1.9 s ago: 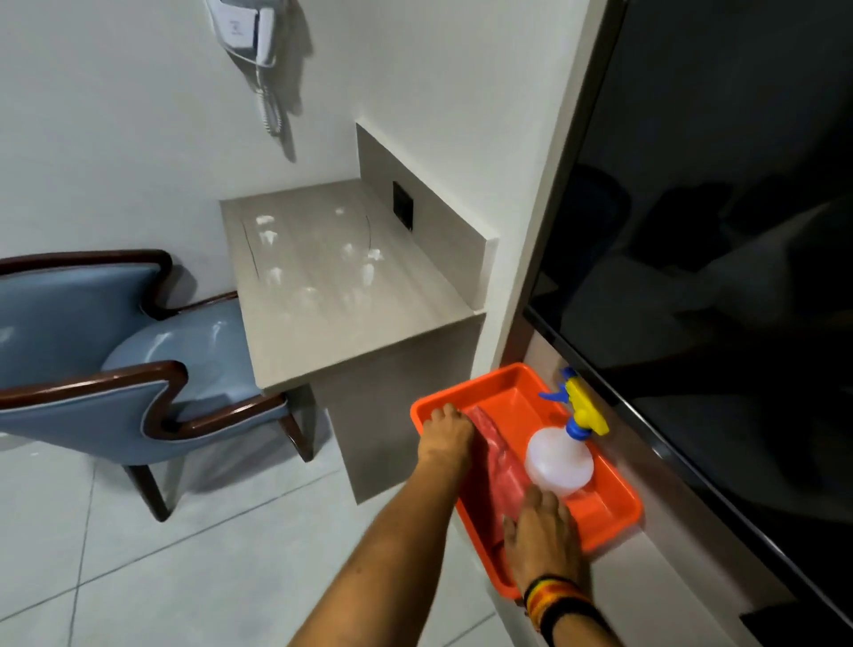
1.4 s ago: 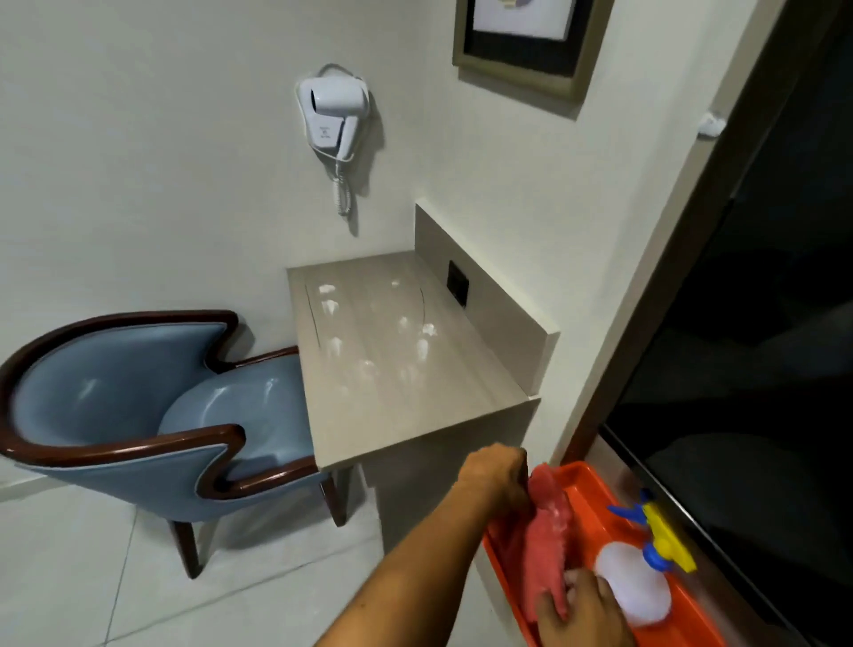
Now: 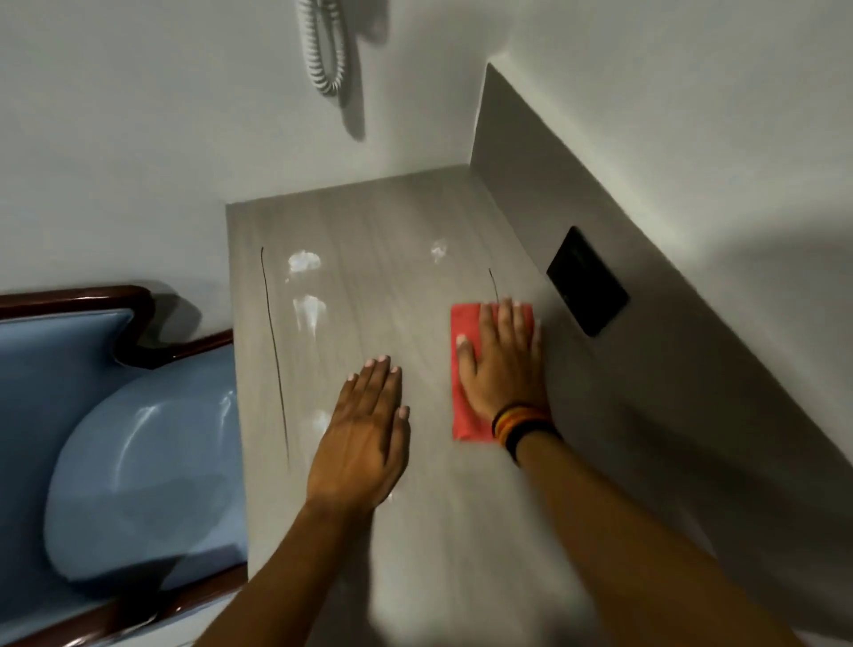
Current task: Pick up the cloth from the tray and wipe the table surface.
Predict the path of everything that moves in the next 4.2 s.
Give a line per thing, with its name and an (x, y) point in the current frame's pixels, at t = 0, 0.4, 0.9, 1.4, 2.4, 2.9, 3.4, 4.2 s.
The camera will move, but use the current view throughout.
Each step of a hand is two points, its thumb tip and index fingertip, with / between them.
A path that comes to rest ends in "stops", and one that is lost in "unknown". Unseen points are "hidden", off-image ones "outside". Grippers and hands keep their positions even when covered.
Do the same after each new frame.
red cloth: (488, 371) (499, 351) (533, 517) (503, 314) (587, 482) (547, 404) (423, 311) (399, 257)
left hand: (400, 411)/(395, 368) (399, 410)/(394, 365) (396, 409)/(392, 366) (399, 411)/(396, 368) (398, 416)/(394, 369) (399, 418)/(396, 370) (391, 428)/(392, 380) (391, 425)/(393, 382)
right hand: (465, 343)/(488, 311) (475, 330)/(496, 297) (491, 470)/(526, 423) (480, 294)/(497, 269) (566, 449)/(600, 412) (522, 372)/(552, 343) (393, 296)/(392, 266) (382, 236)/(386, 216)

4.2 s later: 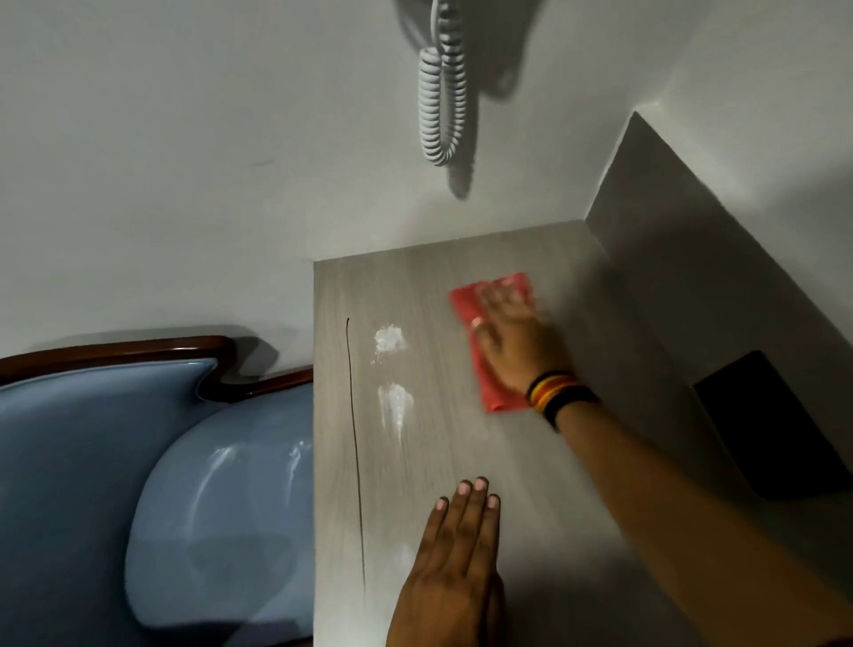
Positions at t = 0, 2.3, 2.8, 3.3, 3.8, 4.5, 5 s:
red cloth: (498, 343) (363, 353) (375, 345) (380, 525) (363, 316) (388, 405) (412, 501)
left hand: (481, 569)/(485, 504) (468, 548)/(464, 476) (374, 308)/(364, 279) (391, 494)/(366, 438) (367, 293)/(360, 268) (393, 377)/(378, 340) (432, 498)/(414, 440)
right hand: (483, 322)/(486, 291) (419, 340)/(426, 308) (422, 338)/(426, 307) (422, 342)/(426, 310) (424, 340)/(428, 307) (493, 358)/(491, 324) (559, 415)/(562, 375)

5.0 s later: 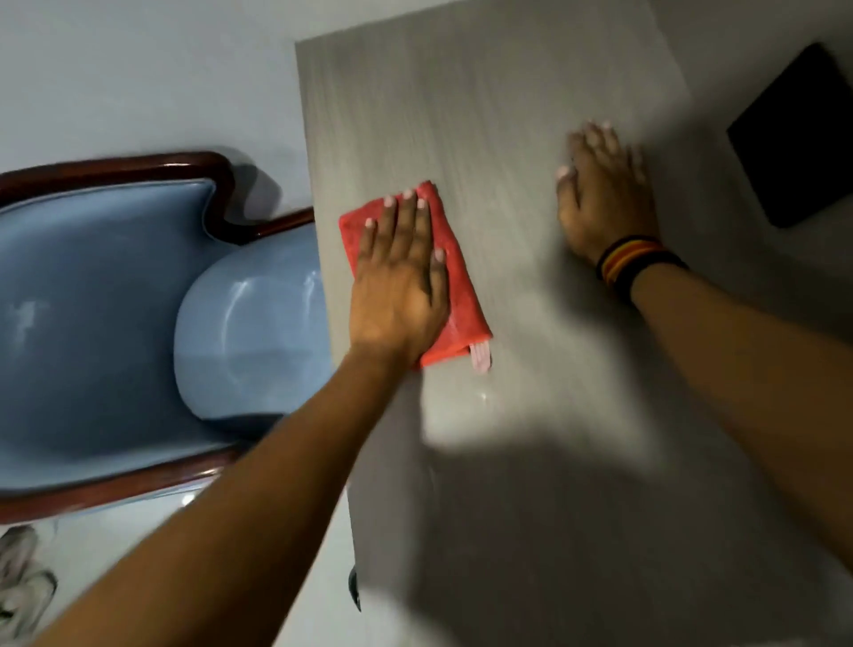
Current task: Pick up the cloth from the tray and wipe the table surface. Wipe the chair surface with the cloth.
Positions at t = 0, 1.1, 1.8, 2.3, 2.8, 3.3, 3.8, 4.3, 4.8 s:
red cloth: (417, 276) (400, 379) (495, 436) (584, 593) (499, 588) (229, 421) (304, 308) (336, 335) (305, 334)
left hand: (434, 252)/(416, 205) (408, 377)/(393, 320) (516, 422)/(481, 361) (579, 568)/(547, 490) (460, 563)/(454, 538) (161, 359)/(175, 363) (174, 334)/(188, 328) (197, 325)/(188, 303) (198, 328)/(187, 304)
right hand: (569, 176)/(576, 139) (572, 367)/(583, 317) (600, 371)/(591, 321) (629, 410)/(631, 361) (507, 607)/(542, 570) (170, 396)/(203, 387) (280, 338)/(287, 319) (300, 323)/(318, 295) (268, 342)/(269, 313)

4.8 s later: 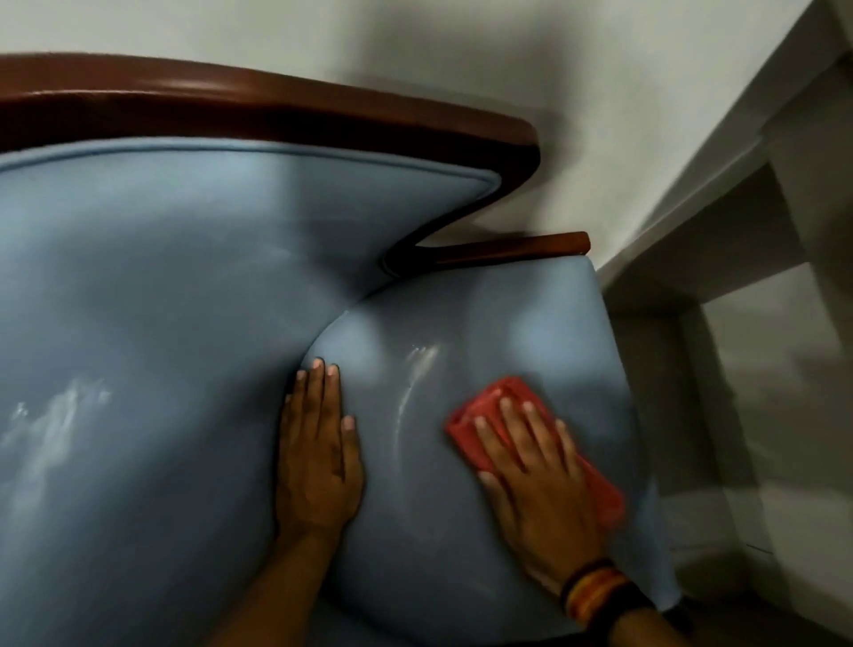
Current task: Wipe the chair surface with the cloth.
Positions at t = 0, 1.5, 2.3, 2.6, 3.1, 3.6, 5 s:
red cloth: (533, 456) (551, 563) outside outside (134, 321) (160, 323) (107, 546)
left hand: (343, 419)/(323, 371) (338, 420)/(340, 386) outside outside outside outside outside
right hand: (487, 472)/(486, 416) (543, 598)/(493, 586) outside outside (117, 292)/(234, 277) (164, 271)/(261, 275) (96, 536)/(143, 425)

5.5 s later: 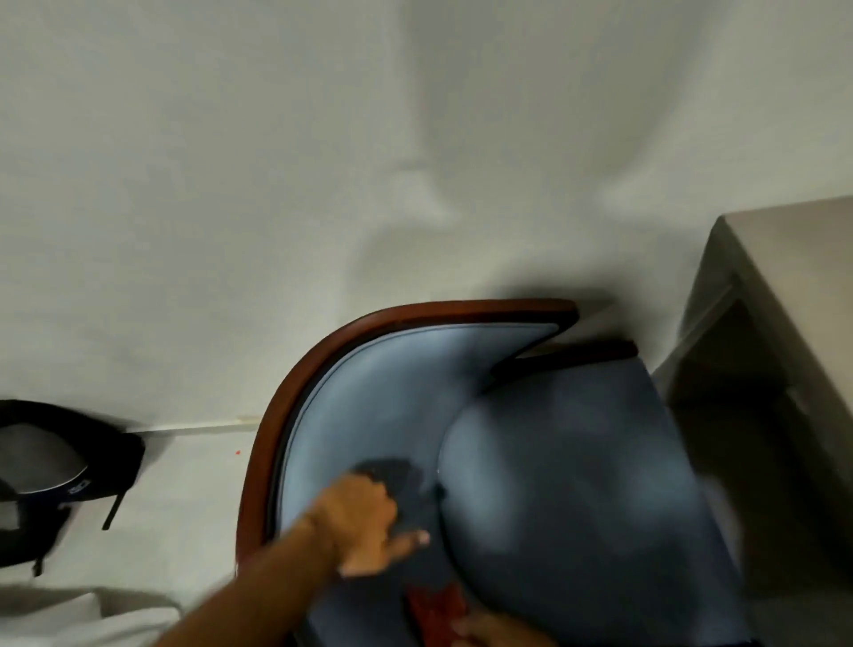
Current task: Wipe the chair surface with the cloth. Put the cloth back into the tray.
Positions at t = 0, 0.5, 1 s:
red cloth: (426, 557) (486, 624) hidden

